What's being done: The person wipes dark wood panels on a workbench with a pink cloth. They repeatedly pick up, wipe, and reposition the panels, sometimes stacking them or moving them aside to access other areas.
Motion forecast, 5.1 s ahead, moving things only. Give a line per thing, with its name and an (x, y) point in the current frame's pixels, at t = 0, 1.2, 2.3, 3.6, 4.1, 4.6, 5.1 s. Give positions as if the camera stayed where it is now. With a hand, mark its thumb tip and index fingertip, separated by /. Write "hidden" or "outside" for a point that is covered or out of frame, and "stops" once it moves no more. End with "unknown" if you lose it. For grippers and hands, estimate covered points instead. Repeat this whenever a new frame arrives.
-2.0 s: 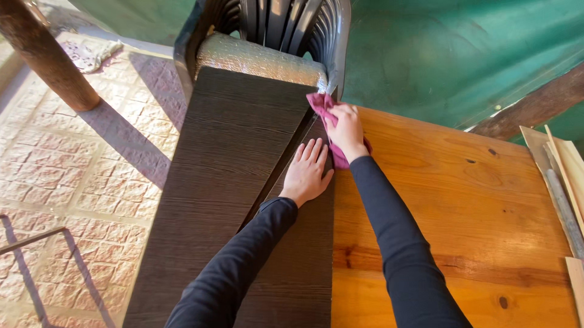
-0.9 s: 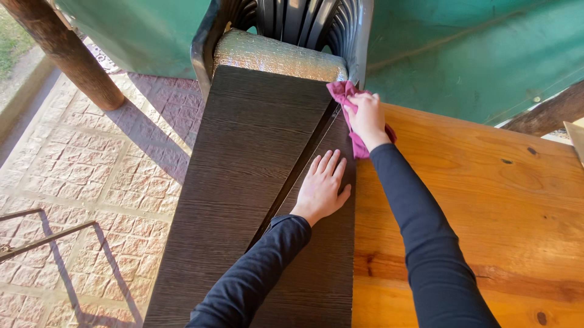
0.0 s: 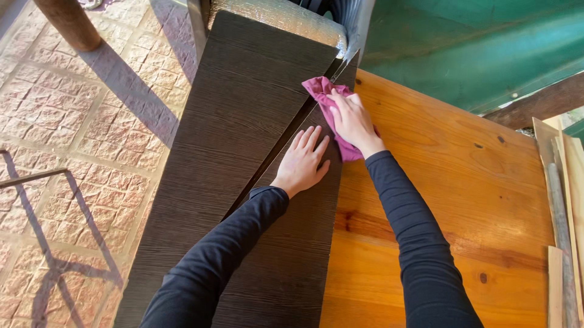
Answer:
pink cloth: (336, 116) (329, 114) (333, 112) (306, 178) (317, 156) (301, 196) (301, 182)
left hand: (329, 163)/(328, 138) (319, 179)/(321, 157) (313, 192)/(316, 171) (298, 228)/(299, 203) (285, 264)/(287, 235) (285, 265)/(287, 238) (285, 295)/(288, 264)
right hand: (333, 108)/(328, 95) (322, 110)/(320, 98) (322, 105)/(323, 93) (297, 179)/(290, 167) (306, 151)/(302, 141) (290, 197)/(282, 190) (288, 178)/(281, 169)

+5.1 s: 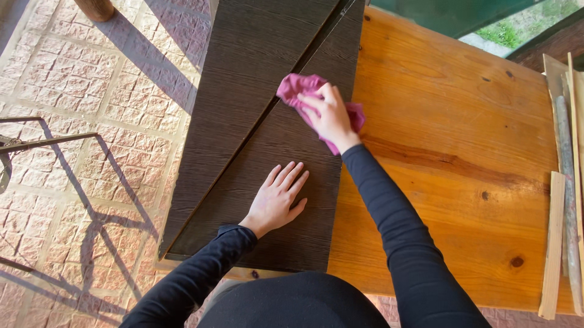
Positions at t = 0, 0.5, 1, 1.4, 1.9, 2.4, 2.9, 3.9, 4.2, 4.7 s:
pink cloth: (317, 108) (309, 118) (301, 139) (314, 135) (304, 179) (301, 197) (301, 188) (276, 199) (247, 230) (243, 230)
left hand: (306, 200)/(308, 173) (302, 203)/(304, 178) (299, 203)/(301, 178) (296, 232)/(302, 208) (283, 233)/(294, 214) (260, 234)/(271, 213) (249, 236)/(259, 215) (220, 261)/(227, 245) (221, 266)/(222, 257) (220, 270)/(219, 259)
right hand: (304, 106)/(298, 96) (295, 119)/(291, 110) (289, 143)/(282, 133) (304, 135)/(298, 124) (292, 181)/(285, 173) (288, 198)/(281, 187) (287, 187)/(281, 175) (257, 200)/(251, 188) (228, 242)/(217, 234) (222, 245)/(213, 234)

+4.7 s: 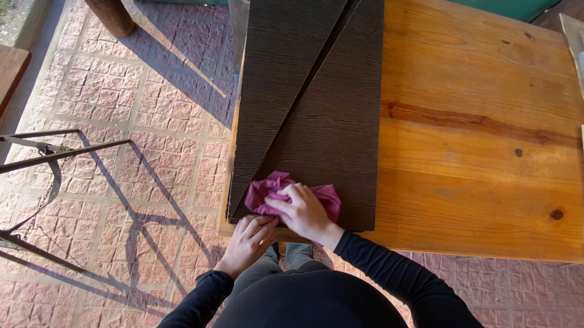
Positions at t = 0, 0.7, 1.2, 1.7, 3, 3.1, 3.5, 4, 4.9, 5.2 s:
pink cloth: (290, 199) (390, 182) (517, 197) (507, 205) outside stops
triangular dark wood panel: (327, 128) (327, 128) (327, 128) (327, 128) (327, 128) (327, 128) (327, 128) (327, 128) (340, 143) (359, 141)
left hand: (276, 231)/(276, 220) (341, 216)/(337, 210) (471, 201)/(467, 185) (473, 201)/(470, 178) (475, 200)/(476, 178) (475, 200)/(477, 175) (360, 172)/(358, 144) (310, 153)/(293, 124) (317, 147)/(292, 125) (337, 146)/(316, 124)
right hand: (276, 209)/(268, 198) (381, 177)/(380, 164) (506, 187)/(510, 177) (495, 196)/(497, 184) (526, 178)/(530, 166) (496, 172)/(497, 160) (381, 160)/(378, 146) (355, 156)/(365, 134) (373, 159)/(385, 152) (393, 160)/(404, 149)

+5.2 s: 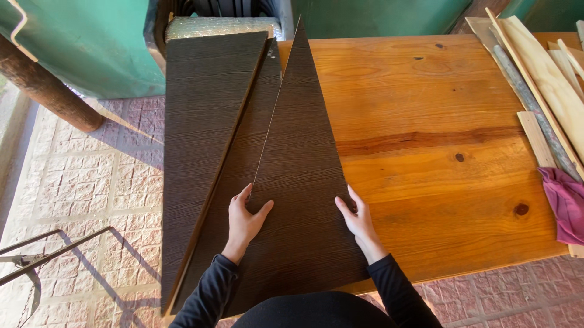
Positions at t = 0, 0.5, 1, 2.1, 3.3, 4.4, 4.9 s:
pink cloth: (565, 205) (565, 205) (565, 205) (565, 205) (565, 205) (568, 205) (513, 184)
triangular dark wood panel: (297, 190) (417, 173) (454, 172) (448, 167) (459, 158) stops
left hand: (272, 204)/(250, 185) (397, 187)/(372, 171) (444, 178)/(415, 163) (433, 179)/(415, 162) (474, 220)/(471, 196) (474, 219)/(470, 196) (470, 220)/(464, 197)
right hand: (338, 198)/(349, 183) (453, 184)/(460, 170) (484, 179)/(488, 168) (478, 178)/(485, 168) (480, 218)/(480, 193) (556, 193)/(560, 184) (507, 176)/(509, 161)

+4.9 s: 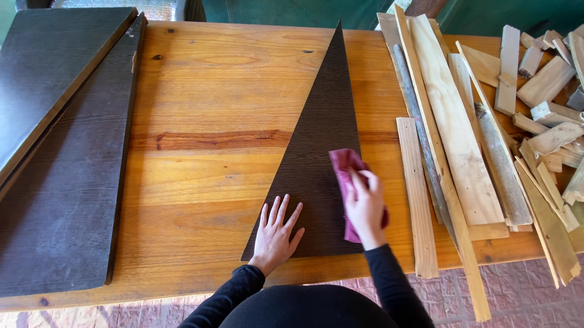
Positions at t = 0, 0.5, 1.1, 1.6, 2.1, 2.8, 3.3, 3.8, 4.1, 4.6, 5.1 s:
pink cloth: (356, 193) (296, 179) (110, 183) (49, 153) (91, 48) (92, 29) (99, 19) (54, 29) (48, 13) (28, 17) (22, 37)
left hand: (304, 229)/(302, 204) (256, 198)/(248, 172) (73, 203)/(62, 175) (19, 173)/(7, 143) (85, 89)/(79, 69) (74, 84)/(68, 63) (72, 85)/(64, 62) (60, 67)/(50, 47) (58, 71)/(46, 50) (51, 79)/(39, 56) (47, 86)/(35, 62)
right hand: (350, 184)/(351, 168) (290, 172)/(286, 155) (121, 175)/(113, 158) (65, 149)/(53, 132) (95, 46)/(90, 37) (85, 21)/(92, 20) (97, 14)/(96, 8) (52, 33)/(53, 27) (43, 12)/(45, 6) (26, 22)/(26, 16) (30, 48)/(18, 41)

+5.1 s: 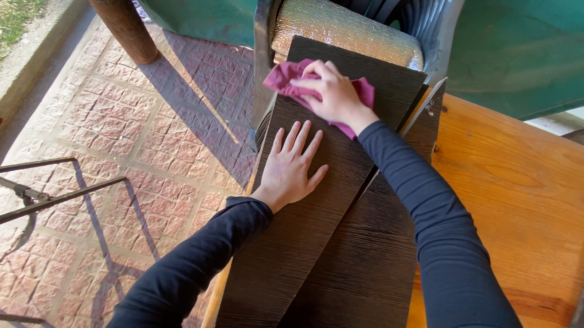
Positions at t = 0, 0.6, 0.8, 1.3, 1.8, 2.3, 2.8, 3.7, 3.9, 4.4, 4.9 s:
pink cloth: (319, 94) (320, 95) (314, 112) (331, 106) (347, 104) (315, 158) (329, 128) (318, 155) (299, 196) (309, 171) (282, 236)
left hand: (328, 167)/(320, 130) (324, 167)/(319, 132) (323, 177)/(320, 144) (316, 218)/(319, 180) (316, 219)/(317, 181) (316, 222)/(314, 186) (300, 265)/(301, 224) (288, 327)/(296, 286) (287, 325)/(295, 285) (280, 321)/(294, 288) outside/(281, 312)
right hand: (300, 96)/(292, 83) (303, 95)/(297, 84) (299, 114)/(290, 104) (313, 105)/(306, 93) (330, 103)/(322, 90) (299, 160)/(289, 147) (313, 126)/(306, 112) (298, 152)/(293, 139) (277, 198)/(270, 182) (291, 170)/(282, 155) (266, 238)/(252, 228)

